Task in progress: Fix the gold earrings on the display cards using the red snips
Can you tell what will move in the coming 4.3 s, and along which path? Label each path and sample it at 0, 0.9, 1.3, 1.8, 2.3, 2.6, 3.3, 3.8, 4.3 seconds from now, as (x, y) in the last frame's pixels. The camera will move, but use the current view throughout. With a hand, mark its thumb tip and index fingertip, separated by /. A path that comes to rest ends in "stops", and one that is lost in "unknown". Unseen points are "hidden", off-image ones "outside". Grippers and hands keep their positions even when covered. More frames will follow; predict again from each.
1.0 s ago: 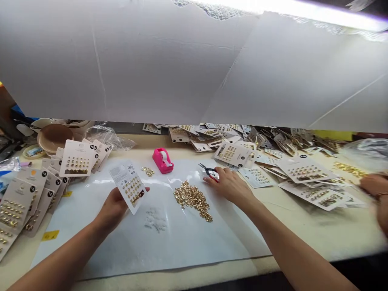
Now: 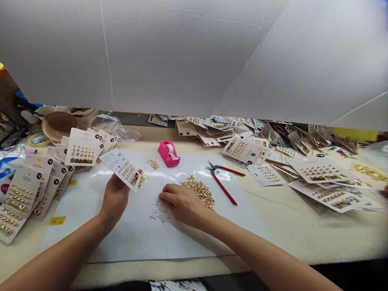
white earring display card: (121, 169) (124, 170) (125, 171) (132, 176) (138, 181) (140, 183) (139, 184) (138, 185) (146, 183)
left hand: (140, 178)/(137, 165) (139, 178)/(140, 170) (142, 180)/(139, 168) (145, 184)/(147, 176) (153, 192)/(154, 178) (152, 193)/(153, 180) (152, 193)/(154, 180) (152, 192)/(153, 180) (149, 189)/(150, 189)
right hand: (167, 198)/(162, 203) (167, 192)/(163, 194) (171, 194)/(166, 196) (164, 189)/(162, 191) (155, 187)/(156, 186) (154, 189)/(156, 188) (153, 189)/(156, 189) (153, 191)/(155, 192) (157, 187)/(154, 187)

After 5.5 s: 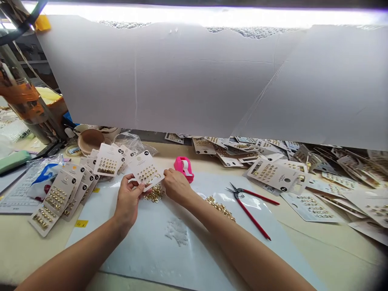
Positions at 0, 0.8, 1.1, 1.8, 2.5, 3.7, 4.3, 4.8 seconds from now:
white earring display card: (145, 171) (148, 171) (153, 176) (162, 180) (174, 189) (159, 190) (155, 191) (154, 192)
left hand: (146, 181)/(137, 175) (146, 184)/(140, 180) (153, 190)/(146, 185) (160, 196)/(155, 193) (162, 197)/(158, 191) (176, 202)/(174, 195) (167, 194)/(172, 190) (168, 198)/(171, 192)
right hand: (168, 182)/(165, 183) (179, 180)/(171, 181) (164, 195)/(160, 195) (164, 196)/(162, 197) (165, 203)/(158, 200) (173, 202)/(167, 202) (238, 204)/(245, 191) (240, 201)/(246, 190)

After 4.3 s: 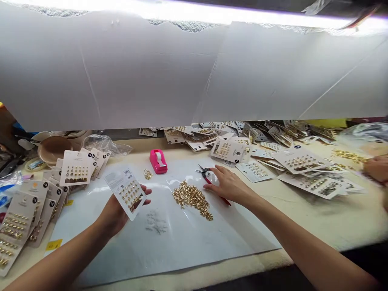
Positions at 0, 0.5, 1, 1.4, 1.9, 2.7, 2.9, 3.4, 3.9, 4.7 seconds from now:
red-handled snips: (210, 175) (209, 175) (207, 183) (193, 197) (191, 196) (187, 195) (186, 194) (186, 195) (180, 195) (187, 192)
right hand: (205, 184)/(210, 171) (207, 180)/(210, 170) (213, 189)/(205, 180) (197, 206)/(196, 192) (197, 205)/(196, 194) (193, 201)/(194, 195) (193, 202)/(193, 194) (193, 203)/(193, 195) (184, 204)/(179, 188) (190, 199)/(193, 191)

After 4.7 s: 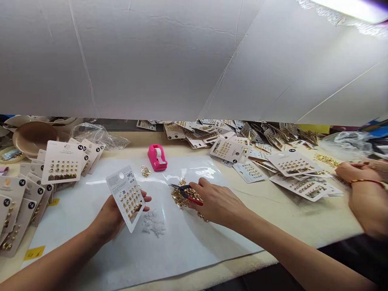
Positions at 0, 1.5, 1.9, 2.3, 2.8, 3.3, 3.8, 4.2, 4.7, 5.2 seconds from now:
red-handled snips: (187, 192) (206, 177) (204, 177) (207, 177) (185, 195) (179, 199) (178, 199) (165, 210) (161, 208) (160, 210)
right hand: (190, 200)/(192, 191) (164, 191)/(163, 193) (202, 179)/(206, 170) (204, 184)/(209, 177) (190, 205)/(187, 188) (186, 210)/(181, 191) (186, 210)/(181, 194) (172, 224)/(167, 200) (169, 224)/(163, 200) (167, 223)/(161, 203)

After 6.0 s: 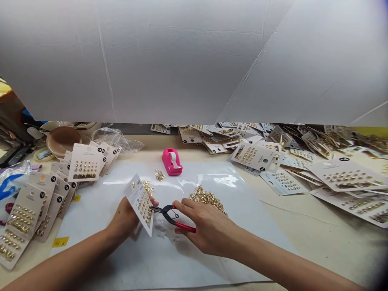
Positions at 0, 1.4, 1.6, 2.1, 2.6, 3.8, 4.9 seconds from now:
white earring display card: (139, 204) (134, 189) (134, 190) (136, 191) (139, 194) (143, 200) (146, 203)
red-handled snips: (172, 215) (219, 179) stops
left hand: (155, 205)/(153, 197) (149, 194)/(150, 186) (147, 192)/(150, 187) (147, 192)/(151, 188) (151, 196)/(155, 191) (156, 203)/(157, 197) (155, 205)/(155, 196)
right hand: (181, 227)/(174, 211) (194, 193)/(189, 196) (178, 207)/(176, 214) (171, 200)/(167, 201) (159, 194)/(156, 197) (156, 200)/(152, 203) (155, 203)/(152, 204)

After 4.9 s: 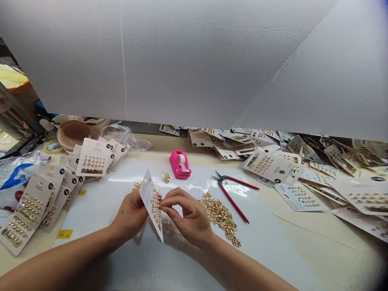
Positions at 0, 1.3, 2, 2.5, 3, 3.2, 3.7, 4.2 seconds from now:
white earring display card: (152, 205) (153, 206) (155, 204) (151, 179) (157, 176) (149, 173) (150, 177) (156, 184)
left hand: (162, 207)/(162, 198) (159, 208)/(161, 198) (161, 208)/(164, 202) (154, 193)/(150, 196) (152, 190)/(140, 180) (147, 187)/(139, 176) (147, 190)/(139, 183) (153, 197)/(150, 192)
right hand: (162, 205)/(160, 206) (162, 205)/(158, 208) (166, 208)/(164, 212) (176, 184)/(169, 183) (177, 186)/(170, 192) (177, 184)/(169, 183) (179, 190)/(174, 188) (163, 209)/(162, 213)

